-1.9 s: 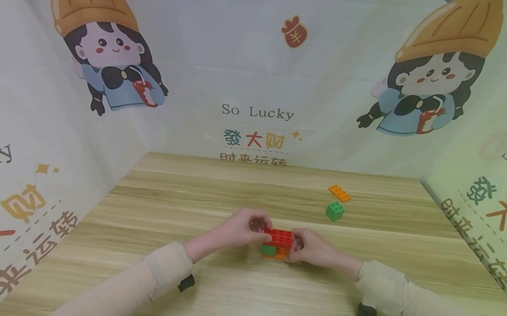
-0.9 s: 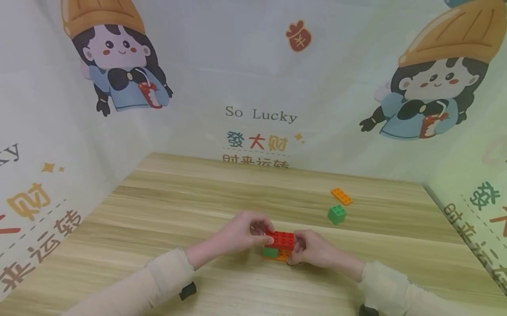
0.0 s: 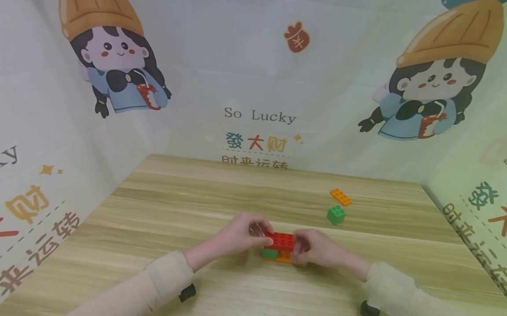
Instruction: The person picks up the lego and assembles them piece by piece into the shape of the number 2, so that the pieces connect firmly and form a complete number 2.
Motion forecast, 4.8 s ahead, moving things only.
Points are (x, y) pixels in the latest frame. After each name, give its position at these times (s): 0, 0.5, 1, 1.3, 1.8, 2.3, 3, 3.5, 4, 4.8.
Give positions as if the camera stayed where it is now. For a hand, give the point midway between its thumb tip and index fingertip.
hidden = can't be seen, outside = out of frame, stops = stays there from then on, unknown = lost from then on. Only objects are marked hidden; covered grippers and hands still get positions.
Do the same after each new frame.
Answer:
green square lego brick: (336, 214) (336, 214) (336, 214) (336, 214) (336, 214) (336, 215) (335, 215) (329, 211) (321, 208) (305, 210)
right hand: (283, 248) (294, 221) (307, 206) (313, 205) (316, 206) (319, 211) (321, 210) (317, 206) (309, 203) (296, 206)

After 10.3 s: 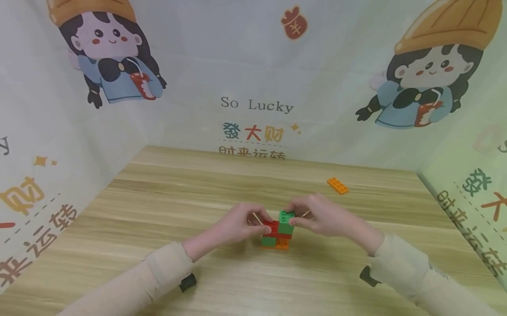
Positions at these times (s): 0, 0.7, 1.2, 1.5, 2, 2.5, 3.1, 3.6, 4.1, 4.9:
right hand: (278, 216) (279, 215) (283, 215) (286, 210) (300, 187) (313, 172) (319, 170) (319, 175) (320, 181) (322, 185)

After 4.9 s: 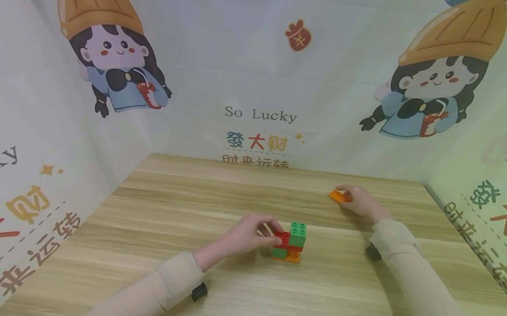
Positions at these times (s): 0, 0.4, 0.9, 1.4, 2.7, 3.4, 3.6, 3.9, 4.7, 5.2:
flat orange lego plate: (340, 197) (337, 195) (330, 193) (322, 192) (306, 194) (298, 202) (296, 204) (294, 210) (292, 215) (292, 217)
right hand: (326, 194) (325, 193) (320, 191) (313, 190) (298, 195) (291, 202) (290, 204) (288, 209) (286, 213) (286, 216)

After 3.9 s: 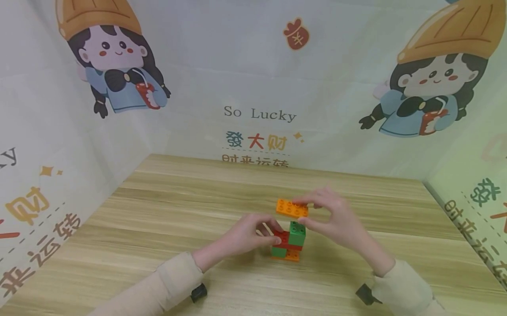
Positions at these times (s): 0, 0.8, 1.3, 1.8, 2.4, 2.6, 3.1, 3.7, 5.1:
flat orange lego plate: (292, 209) (290, 214) (291, 216) (290, 220) stops
right hand: (287, 208) (286, 213) (286, 216) (286, 218) stops

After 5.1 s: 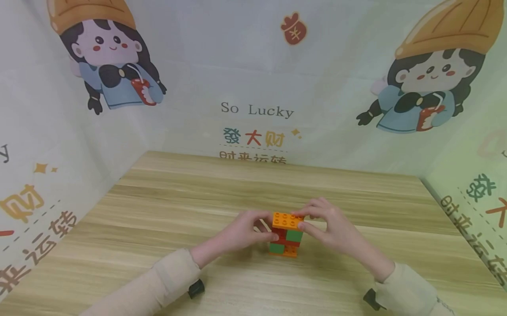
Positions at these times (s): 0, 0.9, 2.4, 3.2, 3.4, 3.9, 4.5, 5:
red, green and orange lego assembly: (284, 243) (284, 240) (284, 234) (284, 229) stops
green square lego brick: (294, 235) (294, 229) (293, 213) (293, 209) stops
flat orange lego plate: (288, 220) (288, 214) (287, 200) (288, 197) (288, 197) (287, 198) (285, 201) (284, 202)
left hand: (271, 229) (272, 224) (271, 215) (271, 216) (270, 217) (269, 220) stops
right hand: (286, 215) (287, 208) (283, 208) stops

